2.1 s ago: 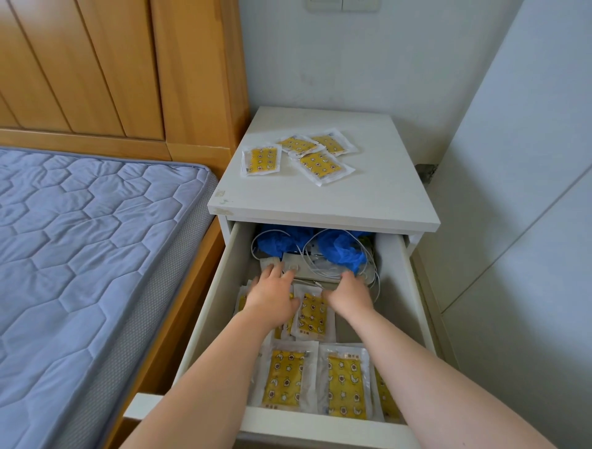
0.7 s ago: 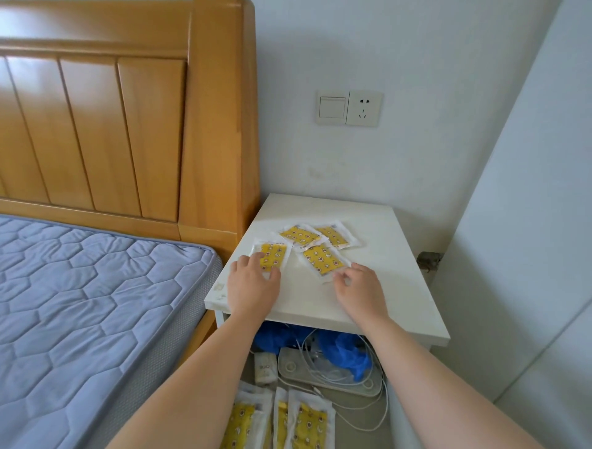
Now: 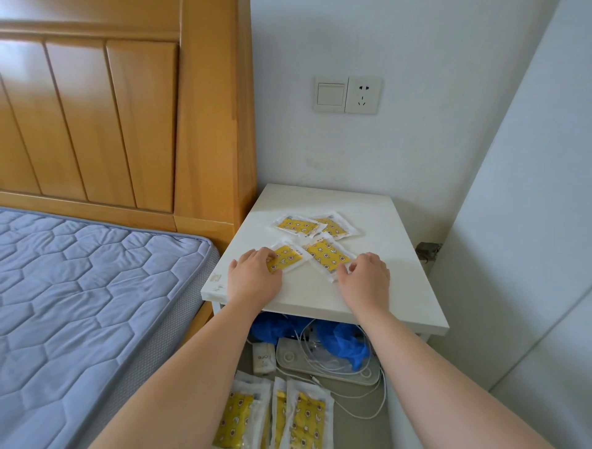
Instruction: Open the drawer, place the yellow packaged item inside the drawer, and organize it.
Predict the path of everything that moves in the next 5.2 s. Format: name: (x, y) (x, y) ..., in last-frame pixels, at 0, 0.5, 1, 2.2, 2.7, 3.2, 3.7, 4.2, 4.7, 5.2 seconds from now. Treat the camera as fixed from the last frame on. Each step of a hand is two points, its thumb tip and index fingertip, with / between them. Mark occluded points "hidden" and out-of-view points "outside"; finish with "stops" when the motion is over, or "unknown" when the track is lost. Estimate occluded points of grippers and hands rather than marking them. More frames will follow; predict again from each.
yellow patterned packet: (285, 258) (287, 263) (288, 267) hidden hidden hidden hidden hidden hidden (307, 389)
yellow patterned packet: (328, 255) (329, 253) (324, 241) (295, 269) (295, 269) (294, 268) (293, 266) (287, 267) (297, 265) (304, 349)
yellow patterned packet: (298, 226) (298, 226) (298, 226) (289, 230) (331, 224) (352, 242) (364, 259) (363, 259) (362, 264) (355, 350)
yellow patterned packet: (333, 227) (333, 227) (333, 227) (333, 227) (333, 227) (357, 238) (370, 254) (368, 254) (367, 259) (347, 349)
left hand: (276, 265)/(275, 252) (273, 264)/(275, 247) (276, 266)/(272, 235) (292, 263)/(285, 244) (292, 263)/(284, 243) (292, 264)/(284, 245) (283, 248)/(283, 223) (291, 268)/(294, 241) (296, 264)/(288, 252) (312, 331)/(312, 337)
right hand: (344, 260)/(351, 269) (325, 264)/(356, 253) (335, 242)/(337, 234) (287, 237)/(300, 229) (324, 216)/(340, 217) (349, 236)/(355, 245) (360, 250)/(362, 258) (356, 251)/(360, 255) (354, 254)/(358, 258) (350, 333)/(347, 326)

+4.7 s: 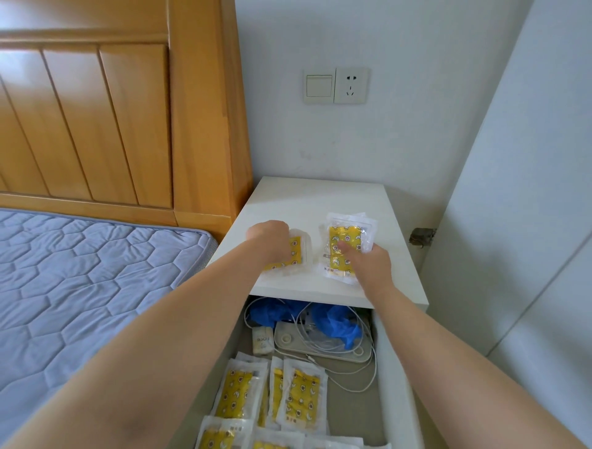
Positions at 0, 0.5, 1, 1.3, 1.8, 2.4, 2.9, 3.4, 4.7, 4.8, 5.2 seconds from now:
yellow patterned packet: hidden (296, 361) (274, 400) (276, 406) (273, 420) (270, 407) (277, 411) hidden hidden hidden hidden
yellow patterned packet: (287, 252) (292, 329) (277, 366) (278, 367) (283, 389) (274, 374) (283, 380) (299, 406) (310, 420) (315, 422) outside
yellow patterned packet: (345, 248) (337, 329) (315, 372) (311, 370) (318, 406) outside outside stops
yellow patterned packet: (351, 243) (328, 350) (301, 389) (299, 387) (304, 424) outside outside hidden hidden hidden hidden
left hand: (287, 251)/(280, 240) (300, 311)/(301, 317) (293, 345)/(289, 347) (300, 360)/(291, 349) (307, 387)/(301, 369) (290, 363)/(280, 359) (287, 364)/(286, 364) (307, 390)/(306, 371) (319, 402)/(320, 395) (324, 404)/(323, 398) outside/(328, 414)
right hand: (339, 239)/(342, 244) (334, 312)/(332, 306) (309, 363)/(312, 356) (307, 359)/(313, 350) (321, 370)/(331, 368) (336, 428)/(328, 410) outside/(337, 436) (321, 374)/(323, 349) (323, 404)/(327, 386) (328, 403)/(331, 385) outside/(363, 433)

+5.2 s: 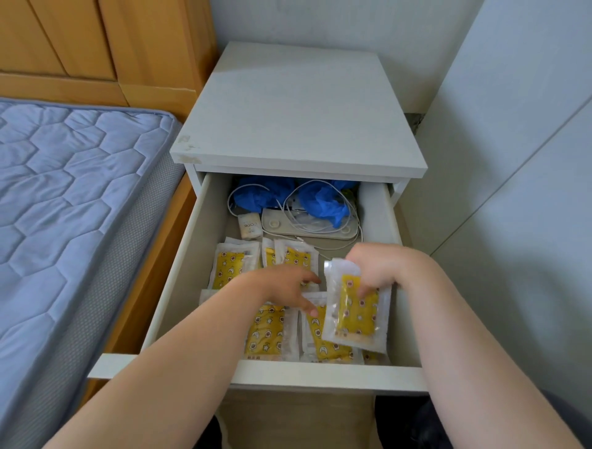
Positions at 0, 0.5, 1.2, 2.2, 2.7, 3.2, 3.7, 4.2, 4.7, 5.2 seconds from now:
yellow patterned packet: (357, 306) (360, 335) (352, 338) (352, 338) (352, 338) (352, 338) hidden hidden hidden hidden
white nightstand drawer: (289, 293) (289, 293) (289, 293) (289, 293) (289, 293) (289, 293) (306, 340) (306, 298) (307, 246) (303, 212)
yellow patterned packet: (298, 259) (298, 259) (295, 263) (289, 260) (280, 264) (286, 268) (316, 324) (316, 324) hidden hidden
left hand: (320, 313)/(320, 277) (320, 329)/(324, 297) (261, 281)/(263, 234) (276, 282)/(274, 241) (271, 276)/(271, 238) (280, 267)/(283, 234) (321, 394)/(319, 349) (316, 318)/(310, 301) (321, 224)/(317, 171) (318, 188)/(316, 138)
right hand: (356, 298)/(357, 284) (359, 332)/(354, 306) (304, 265)/(315, 271) (291, 263)/(307, 262) (283, 271)/(307, 253) (298, 258)/(306, 251) (345, 379)/(351, 366) (360, 323)/(354, 320) (353, 232)/(358, 187) (350, 193)/(351, 143)

